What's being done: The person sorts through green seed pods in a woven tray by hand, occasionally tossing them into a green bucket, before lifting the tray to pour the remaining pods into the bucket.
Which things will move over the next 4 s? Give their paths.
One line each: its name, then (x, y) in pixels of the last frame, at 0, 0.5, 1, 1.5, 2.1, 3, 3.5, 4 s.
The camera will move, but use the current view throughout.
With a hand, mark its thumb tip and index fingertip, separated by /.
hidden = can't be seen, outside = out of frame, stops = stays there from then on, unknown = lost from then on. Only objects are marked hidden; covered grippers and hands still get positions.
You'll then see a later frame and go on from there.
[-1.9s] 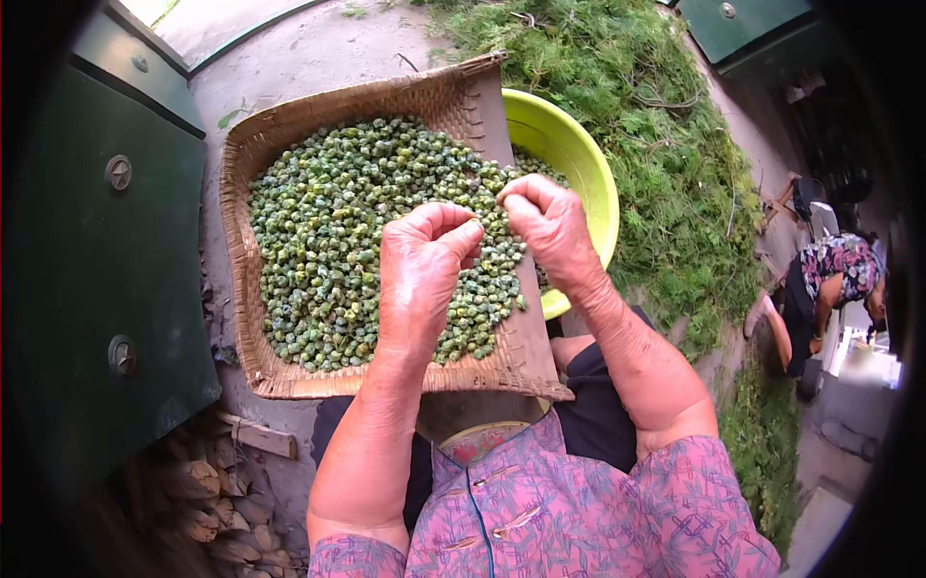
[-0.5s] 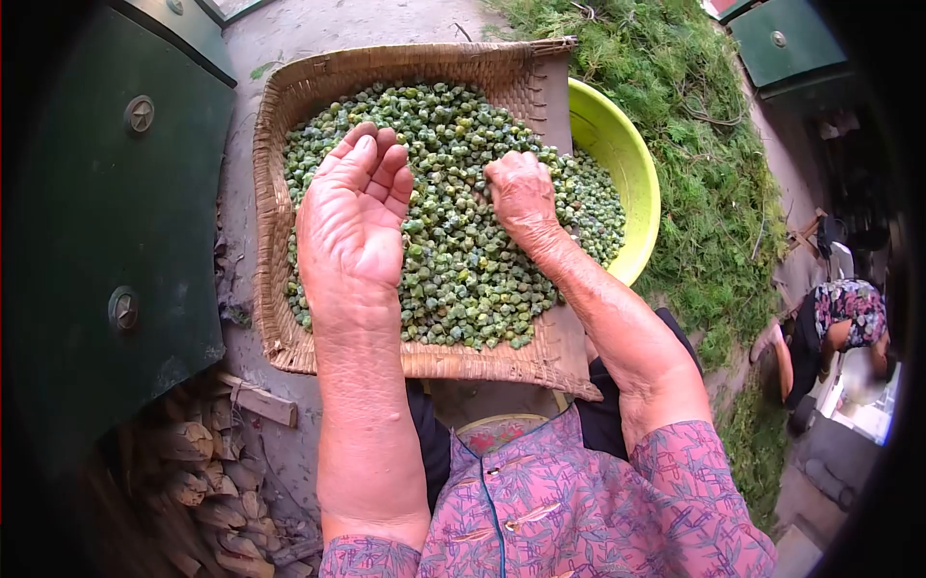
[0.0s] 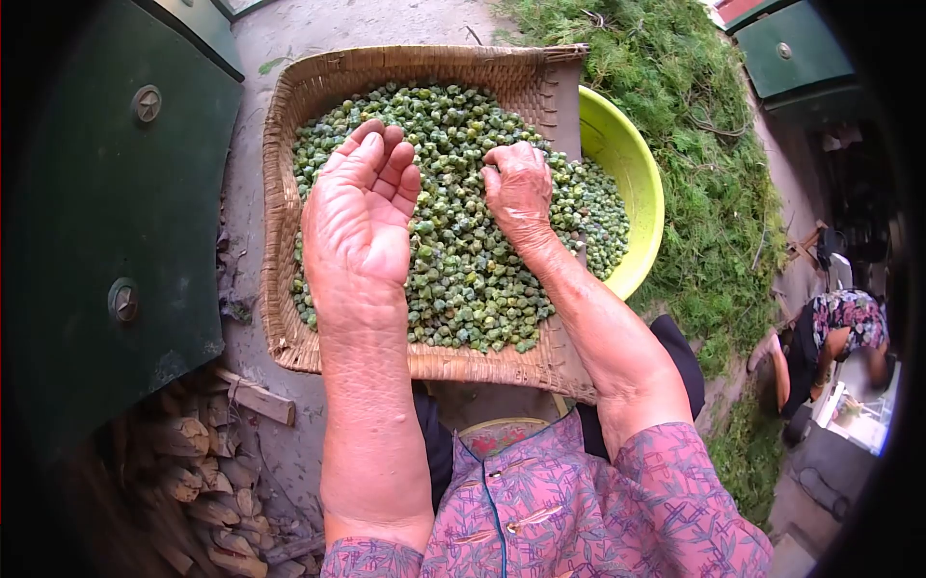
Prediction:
left hand: (366, 137)/(371, 127) (371, 135)/(374, 126) (472, 160)/(446, 131) (505, 203)/(499, 187) (407, 130)/(410, 120) (382, 133)/(387, 125) (383, 132)/(390, 124) (388, 131)/(396, 123)
right hand: (484, 172)/(485, 164) (468, 177)/(468, 174) (497, 173)/(496, 171) (631, 154)/(631, 155) (553, 143)/(551, 122) (543, 217)/(535, 211) (536, 133)/(528, 125) (524, 186)/(521, 178)

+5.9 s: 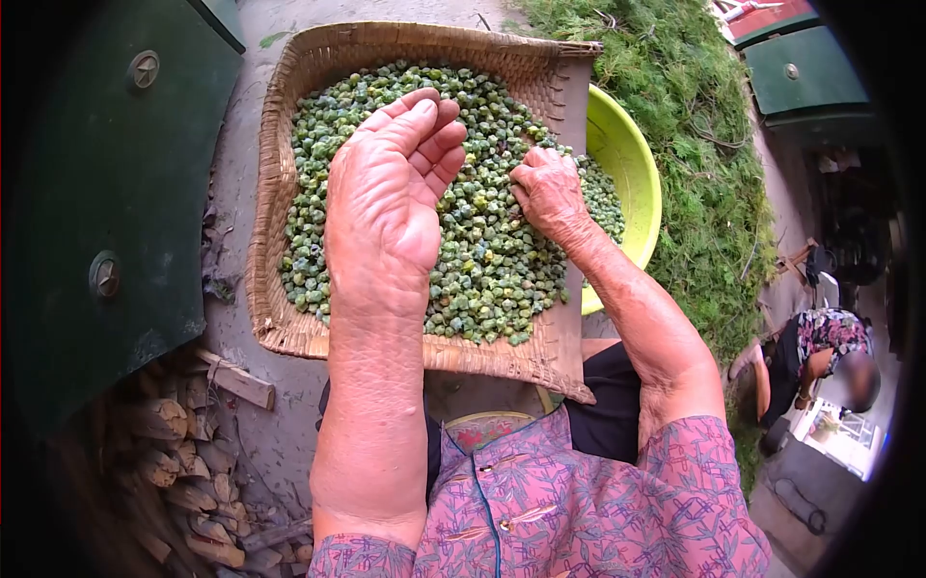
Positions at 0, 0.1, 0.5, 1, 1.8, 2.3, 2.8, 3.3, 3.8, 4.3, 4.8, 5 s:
right hand: (517, 190)/(520, 183) (519, 190)/(521, 186) (518, 186)/(519, 179) (560, 193)/(567, 177) (647, 192)/(644, 192) (715, 229)/(716, 210) (512, 247)/(496, 232) (569, 192)/(559, 180) (543, 227)/(539, 211) (564, 229)/(553, 217) (552, 195)/(544, 184) (535, 199)/(528, 190)

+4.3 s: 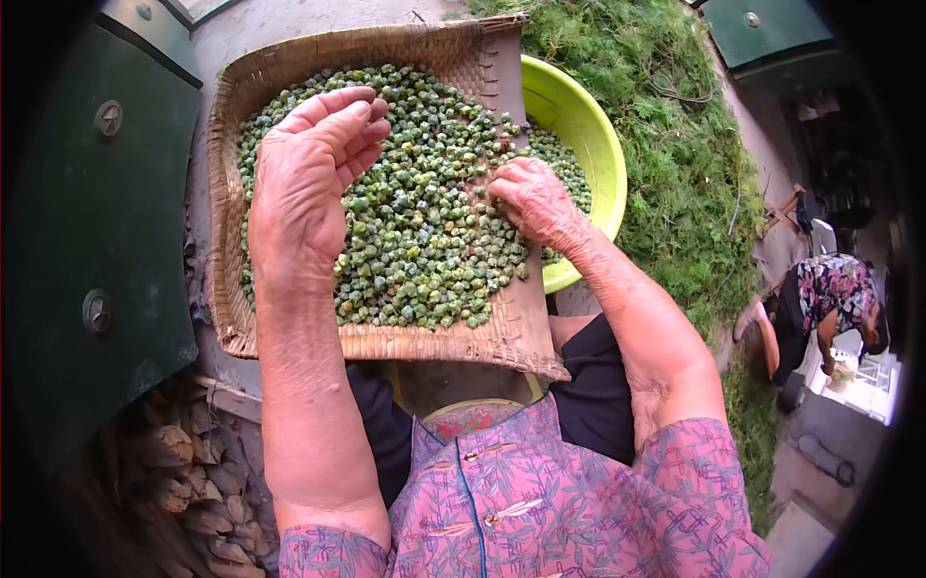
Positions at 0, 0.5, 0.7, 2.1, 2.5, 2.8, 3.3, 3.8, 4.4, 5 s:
right hand: (509, 202)/(495, 191) (490, 170)/(480, 160) (473, 177)/(465, 168) (446, 232)/(423, 225) (467, 207)/(452, 196) (479, 199)/(459, 192) (452, 229)/(442, 219) (478, 184)/(481, 174) stops

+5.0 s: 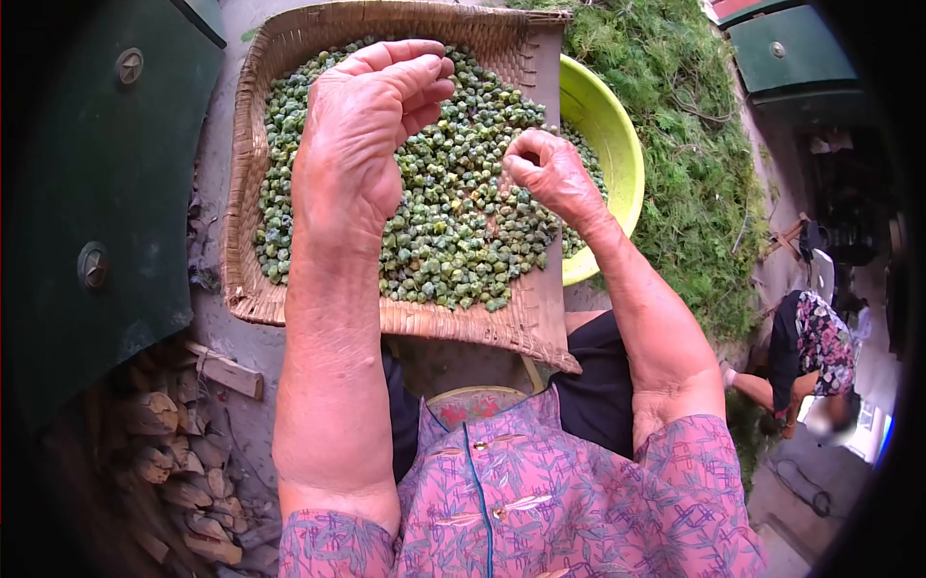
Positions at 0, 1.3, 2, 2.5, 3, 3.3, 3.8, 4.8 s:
left hand: (429, 54)/(435, 46) (432, 59)/(440, 53) (432, 57)/(438, 49) (441, 57)/(440, 52) (425, 57)/(432, 49) (426, 54)/(432, 48) (421, 53)/(431, 48) (383, 46)/(391, 40)
right hand: (513, 162)/(515, 163) (462, 216)/(457, 213) (471, 205)/(474, 206) (477, 358)/(456, 362) (492, 234)/(467, 222) (517, 179)/(493, 163) (500, 176)/(487, 164) (485, 164)/(478, 147)

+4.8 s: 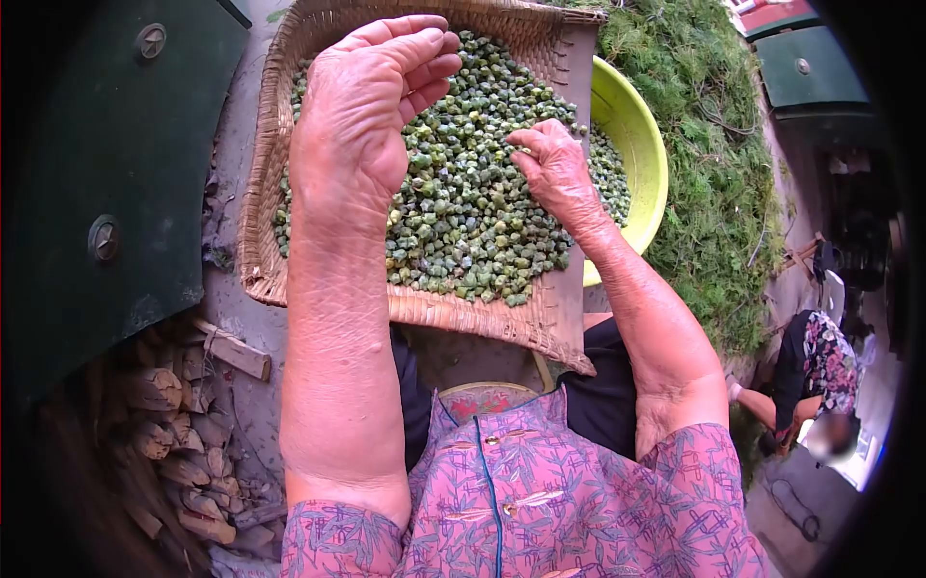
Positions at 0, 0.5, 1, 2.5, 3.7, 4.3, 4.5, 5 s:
small green seed pod: hidden hidden hidden hidden hidden hidden (465, 182) (526, 138)
left hand: (428, 29)/(434, 24) (434, 33)/(443, 26) (425, 27)/(435, 22) (421, 27)/(429, 21) (433, 32)/(440, 29) (432, 32)/(438, 27) (429, 30)/(435, 24) (513, 101)/(513, 88)
right hand: (515, 159)/(510, 140) (469, 139)/(467, 132) (474, 264)/(470, 265) (477, 235)/(478, 240) (530, 127)/(526, 103) (452, 190)/(459, 188) (467, 182)/(472, 186) (533, 149)/(530, 151)

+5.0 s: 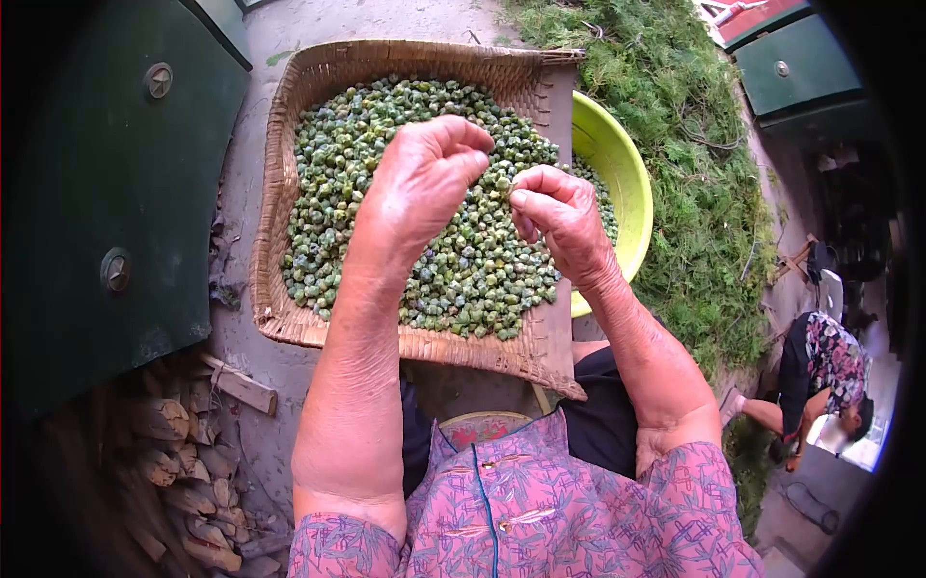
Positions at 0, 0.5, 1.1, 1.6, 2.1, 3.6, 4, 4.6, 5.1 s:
small green seed pod: hidden hidden hidden hidden hidden hidden hidden (509, 209) (528, 202)
left hand: (489, 157)/(491, 143) (493, 180)/(498, 163) (507, 172)/(504, 160) (492, 149)/(490, 141) (496, 178)/(492, 163) (498, 201)/(493, 184) (495, 199)/(490, 185) (495, 199)/(487, 183) (519, 209)/(515, 196)
right hand: (512, 196)/(509, 198) (508, 252)/(507, 254) (477, 317)/(474, 310) (496, 222)/(495, 219) (507, 192)/(504, 196) (509, 218)/(505, 211) (517, 215)/(512, 208) (513, 215)/(513, 213) (536, 207)/(531, 210)

